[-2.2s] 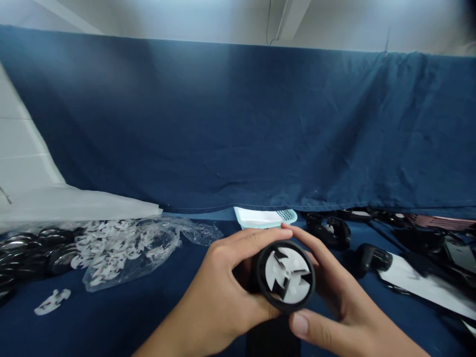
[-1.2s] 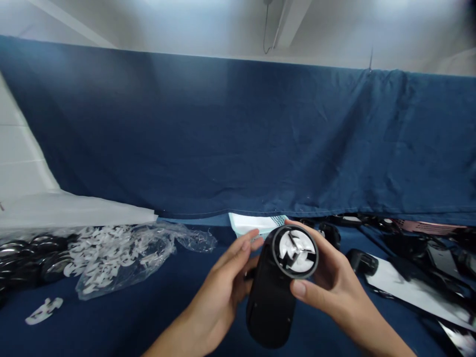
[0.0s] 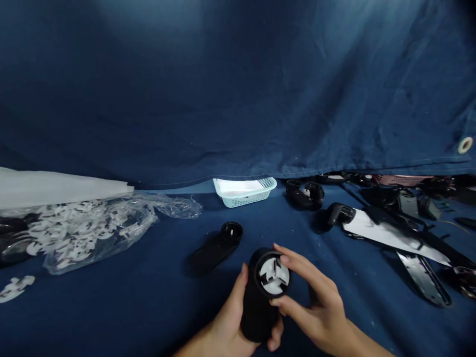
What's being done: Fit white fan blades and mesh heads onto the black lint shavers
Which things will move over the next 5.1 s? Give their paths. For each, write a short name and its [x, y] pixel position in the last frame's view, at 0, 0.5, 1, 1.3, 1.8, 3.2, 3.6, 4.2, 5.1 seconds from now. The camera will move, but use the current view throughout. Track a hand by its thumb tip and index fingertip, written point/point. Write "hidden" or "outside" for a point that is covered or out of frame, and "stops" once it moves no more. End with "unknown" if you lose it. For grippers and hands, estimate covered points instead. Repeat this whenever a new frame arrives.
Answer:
white fan blade: [274, 276] [275, 278] [271, 263] [275, 266] [278, 263] [283, 266] [286, 266] [285, 265] [278, 265]
left hand: [243, 264]/[274, 306] [246, 263]/[279, 295] [245, 261]/[275, 297] [246, 261]/[281, 300] [248, 261]/[283, 299] [250, 261]/[285, 302] [252, 260]/[287, 304] [250, 260]/[288, 302] [247, 259]/[282, 305]
right hand: [277, 301]/[282, 261] [279, 301]/[286, 273] [289, 290]/[289, 281] [297, 285]/[283, 268] [302, 290]/[292, 261] [332, 305]/[306, 268] unknown

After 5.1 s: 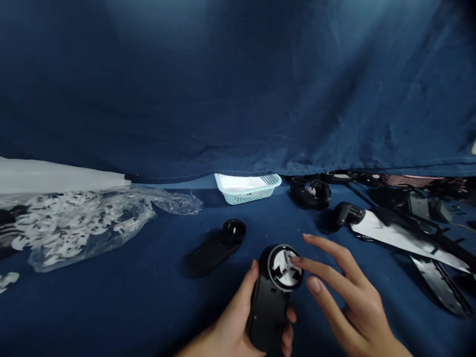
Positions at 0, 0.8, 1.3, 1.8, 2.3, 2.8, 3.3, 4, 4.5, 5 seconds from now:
black lint shaver: [271, 299] [271, 300] [270, 299] [270, 299] [270, 297] [268, 291] [266, 290] [264, 288] [265, 287] hidden
white fan blade: [286, 268] [288, 276] [285, 274] [287, 274] [286, 268] [280, 260] [287, 268] [274, 266] [276, 266] hidden
left hand: [251, 260]/[291, 312] [254, 261]/[288, 299] [254, 261]/[289, 299] [254, 263]/[287, 299] [256, 262]/[292, 289] [267, 273]/[285, 281] unknown
right hand: [312, 284]/[297, 265] [319, 283]/[299, 274] [314, 283]/[301, 283] [315, 282]/[297, 272] [299, 296]/[287, 276] [294, 296]/[286, 271] [295, 295]/[291, 261] [292, 297]/[285, 271] [294, 286]/[284, 261] [295, 279]/[295, 242]

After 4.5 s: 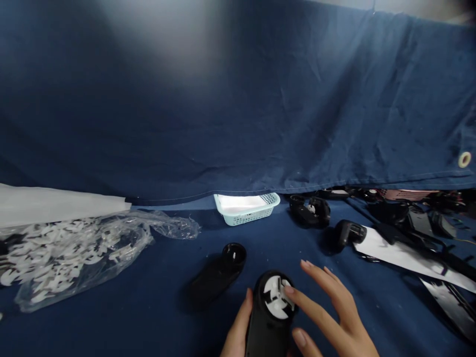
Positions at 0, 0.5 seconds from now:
right hand: [300, 321]/[288, 291] [300, 312]/[298, 269]

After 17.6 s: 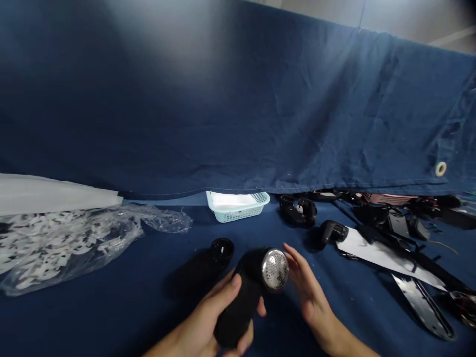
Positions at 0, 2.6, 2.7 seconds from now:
left hand: [243, 275]/[263, 305] outside outside

